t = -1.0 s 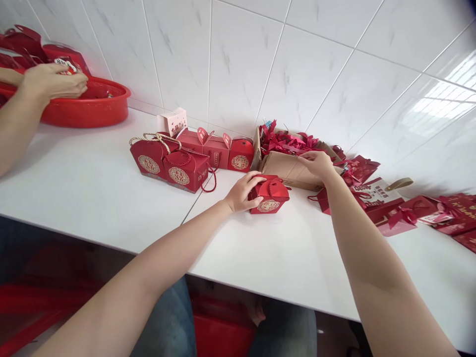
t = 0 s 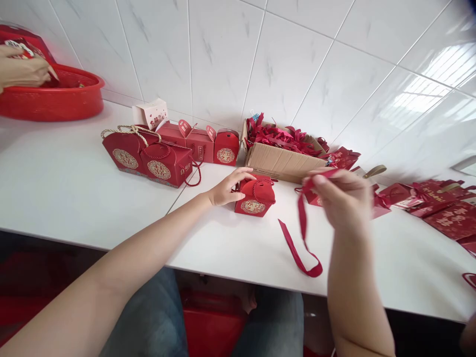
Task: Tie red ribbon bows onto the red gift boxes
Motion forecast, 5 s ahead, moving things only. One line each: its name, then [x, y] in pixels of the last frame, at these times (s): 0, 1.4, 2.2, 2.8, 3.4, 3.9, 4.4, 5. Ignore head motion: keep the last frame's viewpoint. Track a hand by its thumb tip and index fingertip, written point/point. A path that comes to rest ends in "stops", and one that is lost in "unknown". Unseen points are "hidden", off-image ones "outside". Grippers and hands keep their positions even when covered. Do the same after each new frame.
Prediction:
small red gift box with cord handle: [255, 196] [265, 200] [268, 205] [266, 206] [265, 207] [269, 211] [267, 218] [270, 225]
red satin ribbon: [304, 238] [291, 224] [289, 230] [287, 230] [283, 230] [283, 228] [282, 229] [284, 233]
left hand: [246, 197]/[256, 182] [269, 216]/[261, 180] [276, 224]/[268, 188] [276, 223]/[268, 188] [275, 223]/[268, 189] [274, 229]/[272, 193] [267, 195]/[267, 196] [269, 202]/[271, 200]
right hand: [312, 176]/[310, 174] [294, 186]/[299, 186] [280, 197]/[288, 195] [281, 198]/[285, 195] [276, 198]/[274, 193] [280, 198]/[279, 203] [275, 200]/[275, 205] [274, 200]/[274, 204]

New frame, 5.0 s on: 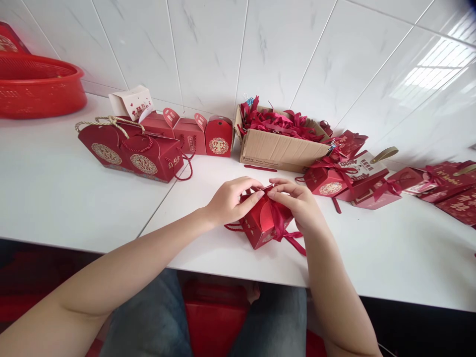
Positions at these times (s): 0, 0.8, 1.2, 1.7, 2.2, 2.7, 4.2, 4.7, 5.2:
small red gift box with cord handle: [263, 219] [258, 225] [255, 221] [256, 224] [253, 204] [251, 197] [251, 193] [257, 189] [256, 180]
red satin ribbon: [280, 228] [279, 228] [276, 225] [252, 190] [256, 204] [254, 177] [264, 166] [283, 141] [285, 129]
left hand: [262, 194]/[264, 192] [266, 188]/[257, 198] [253, 171]/[246, 181] [208, 148]/[212, 148] [221, 147]/[219, 154] [241, 165]/[230, 192] [226, 124]/[234, 135] [264, 77]/[266, 81] [282, 80]/[275, 85]
right hand: [268, 192]/[268, 196] [261, 195]/[263, 200] [272, 193]/[269, 185] [279, 200]/[260, 200] [259, 196]/[261, 186] [275, 174]/[268, 201] [303, 154]/[295, 149] [307, 91]/[299, 98] [312, 72]/[301, 78]

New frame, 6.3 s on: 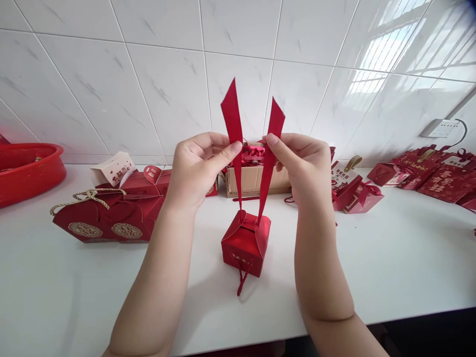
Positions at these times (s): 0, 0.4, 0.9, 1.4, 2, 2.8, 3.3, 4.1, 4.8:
red satin ribbon: [266, 184] [264, 178] [266, 177] [270, 182] [269, 181] [268, 179] [272, 179] [253, 172] [255, 169]
left hand: [245, 142]/[238, 146] [245, 140]/[238, 143] [245, 138]/[239, 144] [262, 152]/[255, 157] [263, 151]/[257, 157] [271, 174]/[270, 181] [252, 145]/[250, 154] [265, 157]/[258, 158] [264, 160]/[255, 152]
right hand: [268, 136]/[263, 145] [264, 134]/[258, 139] [272, 134]/[262, 139] [283, 135]/[270, 140] [277, 138]/[266, 141] [281, 134]/[269, 139] [282, 134]/[270, 137] [255, 173]/[246, 165] [250, 172]/[250, 183]

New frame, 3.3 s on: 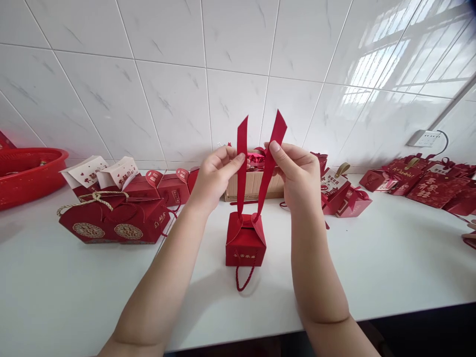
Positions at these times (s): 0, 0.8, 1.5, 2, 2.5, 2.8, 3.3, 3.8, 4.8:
red satin ribbon: [265, 182] [248, 176] [250, 174] [255, 178] [247, 184] [248, 184] [244, 194] [251, 221] [250, 229]
left hand: [248, 153]/[246, 161] [259, 163]/[253, 164] [258, 166]/[250, 159] [257, 182]/[257, 191] [238, 166]/[225, 190] [228, 144]/[231, 173] [260, 172]/[254, 185] [202, 213]/[204, 225] [250, 231]/[249, 222]
right hand: [272, 144]/[264, 146] [249, 176]/[242, 170] [246, 176]/[246, 186] [255, 167]/[252, 177] [254, 178]/[248, 183] [255, 180]/[244, 180] [251, 188]/[244, 189] [306, 223]/[302, 224] [257, 240]/[250, 219]

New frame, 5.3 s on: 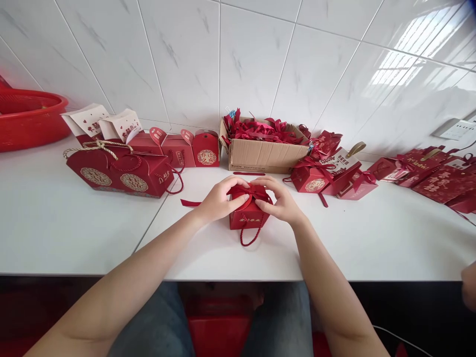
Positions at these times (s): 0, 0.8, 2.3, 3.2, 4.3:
small red gift box with cord handle: [248, 209] [249, 209] [249, 208] [254, 212] [258, 213]
red satin ribbon: [249, 193] [251, 192] [253, 197] [261, 192] [265, 191]
left hand: [248, 196]/[250, 189] [244, 191]/[243, 191] [239, 191]/[237, 194] [244, 196]/[242, 200] [266, 174]/[260, 175]
right hand: [256, 202]/[251, 186] [263, 195]/[262, 197] [272, 182]/[274, 211] [268, 188]/[260, 189] [268, 185]/[270, 188]

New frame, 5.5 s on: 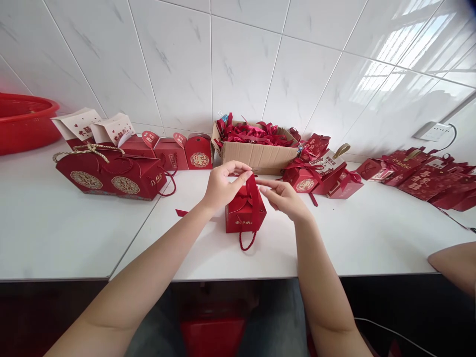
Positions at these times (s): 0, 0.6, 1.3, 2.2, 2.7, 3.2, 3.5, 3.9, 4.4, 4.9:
small red gift box with cord handle: [245, 212] [243, 211] [245, 213] [244, 214] [241, 214] [239, 213] [238, 213] [238, 213] [237, 214] [234, 216]
red satin ribbon: [252, 190] [252, 192] [254, 194] [247, 184] [242, 188] [240, 190] [238, 188] [239, 189] [240, 190] [241, 195]
left hand: [252, 173]/[251, 172] [242, 188]/[241, 186] [244, 195]/[242, 198] [250, 182]/[244, 187] [247, 189]/[240, 187] [243, 195]/[240, 188] [243, 193]/[237, 182] [242, 193]/[238, 180] stops
right hand: [258, 191]/[250, 183] [252, 188]/[252, 191] [253, 190]/[255, 194] [247, 189]/[247, 189] [245, 189]/[247, 192] [243, 192]/[243, 196] [245, 193]/[242, 193] [242, 195]/[241, 194] [245, 194]/[243, 199] [242, 192]/[237, 200]

